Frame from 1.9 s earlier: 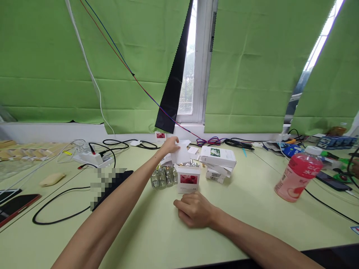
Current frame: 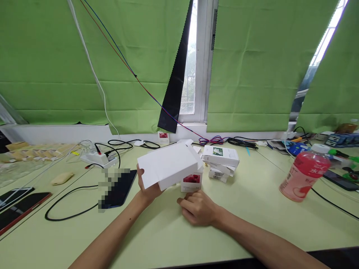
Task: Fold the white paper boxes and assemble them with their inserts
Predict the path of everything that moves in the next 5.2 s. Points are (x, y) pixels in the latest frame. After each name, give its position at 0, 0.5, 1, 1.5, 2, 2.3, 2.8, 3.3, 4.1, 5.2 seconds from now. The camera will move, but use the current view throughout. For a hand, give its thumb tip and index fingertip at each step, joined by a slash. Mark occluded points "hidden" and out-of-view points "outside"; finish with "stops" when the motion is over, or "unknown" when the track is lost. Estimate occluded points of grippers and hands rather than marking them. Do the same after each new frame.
plain white paper box: hidden (179, 170) (179, 166) (177, 168) (179, 176) (179, 176) (183, 170) (178, 184) (182, 173) (182, 175)
right hand: (184, 206)/(179, 205) (185, 208)/(179, 207) (192, 198)/(182, 198) (190, 185)/(184, 162) (196, 176)/(183, 163) (198, 175)/(184, 165) (197, 175)/(189, 163) (190, 187)/(180, 175) (186, 186)/(185, 165) (196, 182)/(194, 185)

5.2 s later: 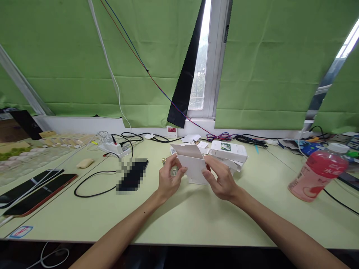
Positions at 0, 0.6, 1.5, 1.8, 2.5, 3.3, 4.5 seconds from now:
right hand: (204, 170)/(202, 173) (203, 169)/(200, 166) (204, 165)/(205, 165) (205, 165)/(205, 164) (204, 166)/(204, 165) stops

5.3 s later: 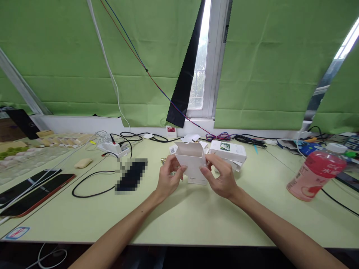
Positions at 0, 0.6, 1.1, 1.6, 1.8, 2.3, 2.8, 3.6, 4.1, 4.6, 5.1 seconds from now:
plain white paper box: (191, 162) (191, 161) (191, 159) (188, 154) (187, 154) (186, 153) (188, 154) stops
left hand: (185, 165)/(181, 159) (186, 164)/(182, 158) (185, 164)/(182, 157) (182, 158)/(182, 154) (179, 154)/(181, 156) (178, 152)/(183, 156) (181, 153)/(186, 157) stops
right hand: (202, 167)/(202, 166) (203, 165)/(201, 163) (204, 163)/(201, 156) (206, 159)/(201, 153) (206, 159)/(202, 153) (198, 167)/(199, 156) (197, 167)/(197, 156) (202, 164)/(197, 159) (207, 165)/(197, 161) (204, 165)/(200, 159) (200, 166)/(196, 152)

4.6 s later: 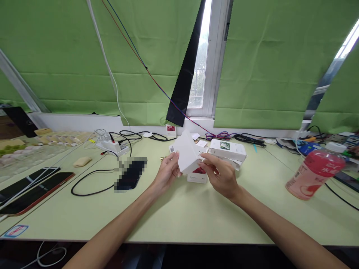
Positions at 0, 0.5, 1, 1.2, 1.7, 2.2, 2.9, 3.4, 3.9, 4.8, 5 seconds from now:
left hand: (181, 153)/(184, 155) (182, 154)/(186, 158) (184, 155)/(186, 164) (184, 155)/(186, 164) (182, 154)/(184, 160) (181, 154)/(179, 156) (179, 153)/(178, 156) stops
right hand: (204, 164)/(199, 158) (200, 165)/(196, 151) (197, 170)/(191, 151) (197, 172)/(190, 156) (196, 173)/(190, 157) (195, 172)/(191, 157) (194, 174)/(190, 157) (194, 175)/(191, 158) (192, 178)/(190, 160) (193, 176)/(190, 160) (193, 175)/(190, 160)

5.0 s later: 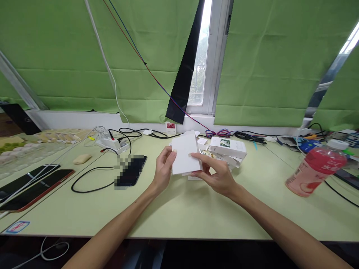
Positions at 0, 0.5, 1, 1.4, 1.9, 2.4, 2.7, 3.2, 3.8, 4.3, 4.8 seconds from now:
left hand: (176, 151)/(176, 155) (177, 152)/(176, 156) (178, 152)/(175, 157) (178, 152)/(175, 157) (178, 152)/(174, 156) (180, 152)/(176, 155) (180, 152)/(179, 155) (181, 152)/(183, 158) (181, 152)/(182, 160) (181, 152)/(182, 157) (180, 152)/(183, 160)

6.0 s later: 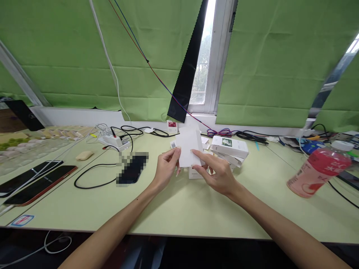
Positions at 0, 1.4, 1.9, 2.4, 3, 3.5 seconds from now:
plain white paper box: (190, 148) (190, 148) (190, 148) (189, 145) (178, 136) (180, 136)
left hand: (181, 149)/(183, 161) (184, 149)/(184, 151) (185, 151)/(183, 155) (183, 150)/(184, 150) (176, 145)/(171, 144) (179, 147)/(174, 143)
right hand: (196, 166)/(192, 151) (197, 164)/(193, 151) (199, 162)/(194, 148) (206, 157)/(201, 143) (204, 151)/(203, 156) (201, 157)/(200, 163)

